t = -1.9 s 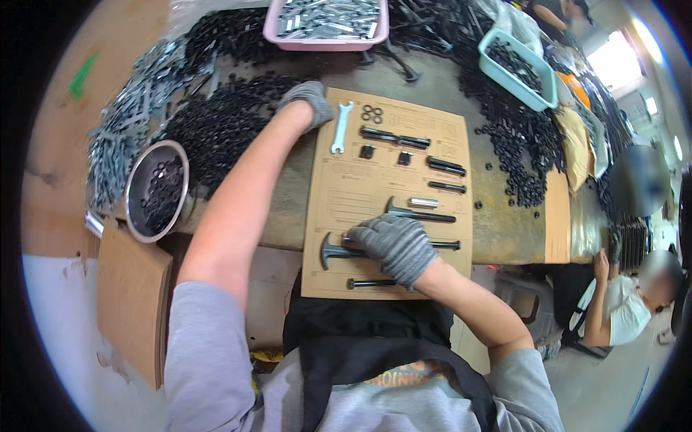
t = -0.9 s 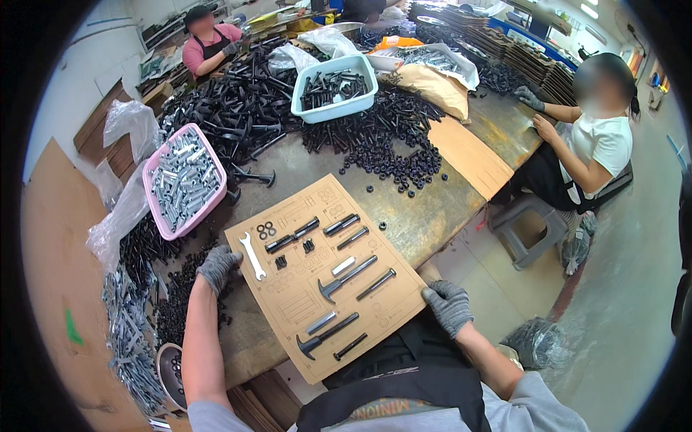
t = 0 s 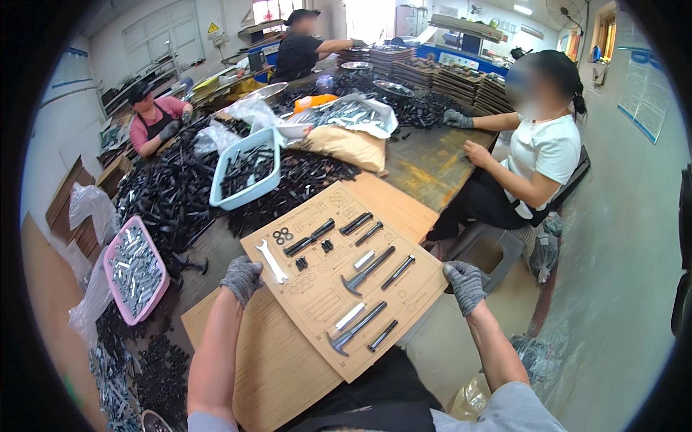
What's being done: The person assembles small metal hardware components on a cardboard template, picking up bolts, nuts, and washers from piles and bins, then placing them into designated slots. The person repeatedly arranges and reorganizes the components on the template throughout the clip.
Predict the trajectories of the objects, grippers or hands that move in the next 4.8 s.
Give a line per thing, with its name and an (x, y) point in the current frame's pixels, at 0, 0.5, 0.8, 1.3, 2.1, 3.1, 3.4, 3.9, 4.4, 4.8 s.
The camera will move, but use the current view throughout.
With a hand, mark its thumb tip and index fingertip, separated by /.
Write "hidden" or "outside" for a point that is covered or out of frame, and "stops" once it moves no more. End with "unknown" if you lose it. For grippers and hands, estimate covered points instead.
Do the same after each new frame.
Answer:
cardboard template filled with hardware: (341, 275) (415, 219) (419, 213) (413, 217) (432, 164) stops
printed cardboard template sheet: (276, 362) (276, 362) (276, 362) (276, 362) (264, 344) (263, 348) (266, 340) (266, 350) stops
left hand: (261, 263)/(262, 260) (349, 215)/(346, 210) (358, 211)/(353, 206) (357, 203)/(357, 205) (215, 387)/(210, 377) (218, 392)/(212, 386) (228, 381)/(216, 372) (207, 338)/(198, 323) (216, 332)/(217, 326) (218, 340)/(214, 332)
right hand: (444, 266)/(441, 269) (489, 214)/(486, 216) (488, 209)/(485, 212) (485, 211)/(483, 213) (307, 332)/(305, 324) (327, 205)/(333, 196) (347, 188)/(343, 176) (229, 321)/(228, 316) (232, 326)/(229, 320) (229, 327)/(224, 316)

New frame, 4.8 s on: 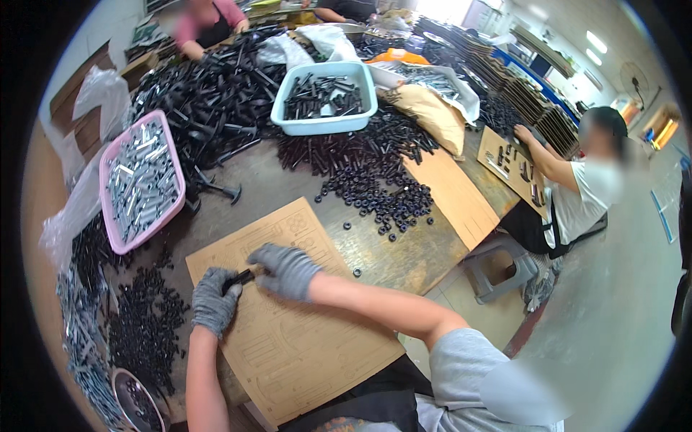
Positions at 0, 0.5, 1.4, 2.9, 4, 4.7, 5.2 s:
left hand: (236, 289)/(233, 277) (355, 212)/(353, 204) (363, 197)/(357, 189) (248, 282)/(238, 267) (253, 283)/(249, 275) (174, 306)/(167, 294) (152, 297)/(151, 292)
right hand: (261, 279)/(256, 261) (435, 212)/(442, 212) (439, 185)/(444, 190) (287, 263)/(282, 253) (281, 268)/(275, 260) (332, 260)/(335, 243) (288, 262)/(277, 250)

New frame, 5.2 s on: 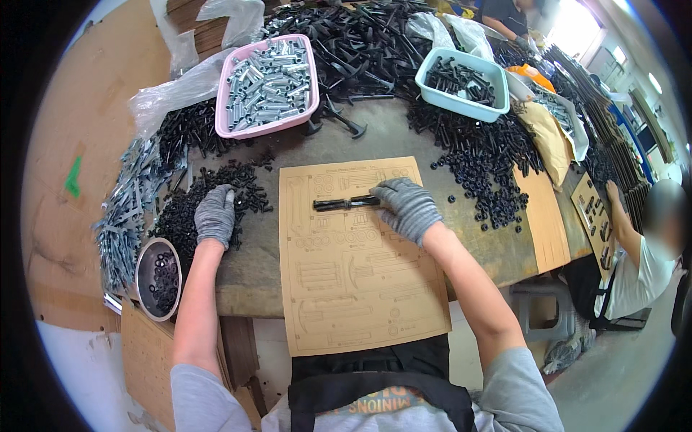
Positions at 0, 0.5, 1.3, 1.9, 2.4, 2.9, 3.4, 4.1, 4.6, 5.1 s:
left hand: (230, 192)/(229, 188) (345, 234)/(344, 227) (338, 237)/(327, 234) (359, 230)/(352, 224) (321, 275)/(319, 266) (356, 228)/(347, 222) (363, 230)/(356, 216) (333, 275)/(331, 263) (314, 233)/(305, 229) (325, 232)/(320, 228)
right hand: (384, 207)/(378, 193) (412, 201)/(411, 182) (366, 245)/(362, 234) (372, 225)/(368, 220) (370, 262)/(360, 258) (360, 217)/(362, 211) (372, 219)/(373, 214) (368, 280)/(370, 269) (342, 218)/(345, 215) (344, 219)/(345, 216)

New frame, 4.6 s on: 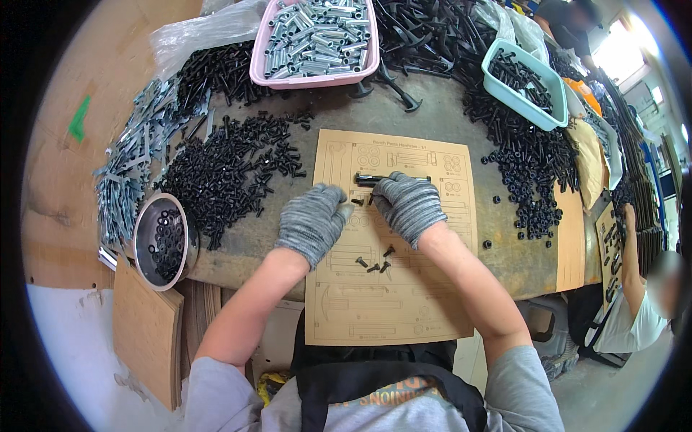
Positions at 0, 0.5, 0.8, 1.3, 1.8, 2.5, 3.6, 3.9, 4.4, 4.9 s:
flat silver wrench: hidden hidden hidden hidden hidden hidden (167, 131) (245, 142) (332, 164) (307, 162)
left hand: (348, 208)/(338, 201) (360, 209)/(354, 202) (362, 210)/(355, 202) (348, 222)/(343, 215) (357, 211)/(354, 191) (377, 217)/(369, 191) (174, 147)/(174, 150) (221, 137)/(220, 145) (217, 123)/(211, 120) (259, 140)/(272, 141)
right hand: (381, 196)/(385, 193) (383, 198)/(384, 194) (378, 201)/(383, 197) (385, 219)/(389, 214) (379, 198)/(377, 193) (388, 272)/(387, 256) (250, 176)/(252, 169) (252, 141)/(249, 148) (328, 165)/(332, 167) (321, 169)/(324, 151)

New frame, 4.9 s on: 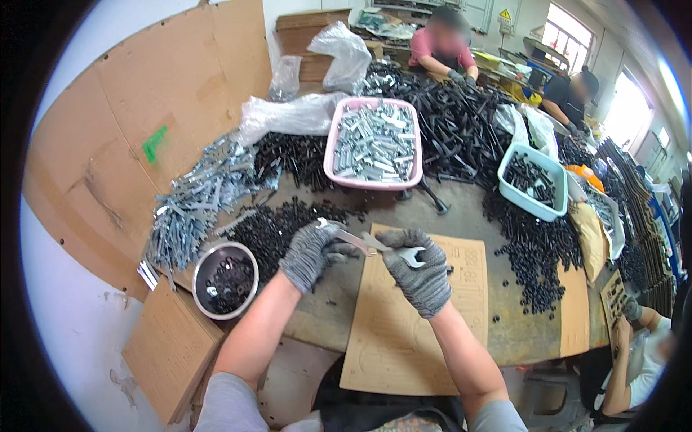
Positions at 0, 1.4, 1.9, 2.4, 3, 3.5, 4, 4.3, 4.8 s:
flat silver wrench: (373, 246) (390, 266) (386, 262) stops
bunch of long black bolts: hidden hidden hidden hidden hidden hidden hidden (291, 186) (354, 223)
left hand: (333, 224)/(340, 226) (384, 286)/(381, 280) (387, 285)/(376, 283) (280, 202)/(276, 205) (290, 174)/(280, 171) (317, 163)/(306, 150) (313, 168)/(306, 167) (296, 197)/(289, 195) (416, 353)/(413, 343)
right hand: (383, 252)/(386, 240) (397, 248)/(394, 244) (390, 245)/(386, 238) (314, 208)/(305, 204) (296, 204)/(296, 201) (405, 282)/(397, 267) (446, 311)/(439, 300) (453, 299)/(453, 290) (467, 337)/(467, 324)

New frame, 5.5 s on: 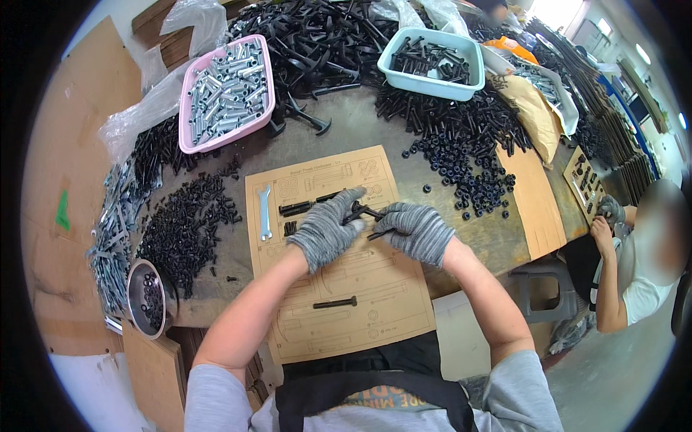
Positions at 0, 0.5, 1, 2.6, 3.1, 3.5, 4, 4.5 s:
long black hex bolt: (335, 303) (335, 303) (335, 303) (335, 303) (329, 335) (330, 339) stops
bunch of long black bolts: (362, 212) (367, 209) (376, 208) (371, 209) stops
left hand: (362, 216)/(361, 197) (358, 211)/(355, 206) (363, 209)/(351, 207) (354, 238)/(352, 230) (291, 326)/(293, 318) (320, 352)/(314, 339) (303, 333)/(295, 305) (297, 155)/(285, 169)
right hand: (388, 234)/(379, 225) (388, 223)/(380, 214) (388, 214)/(392, 203) (399, 232)/(399, 216) (336, 334)/(331, 320) (349, 345)/(341, 340) (343, 330)/(336, 317) (319, 121)/(324, 116)

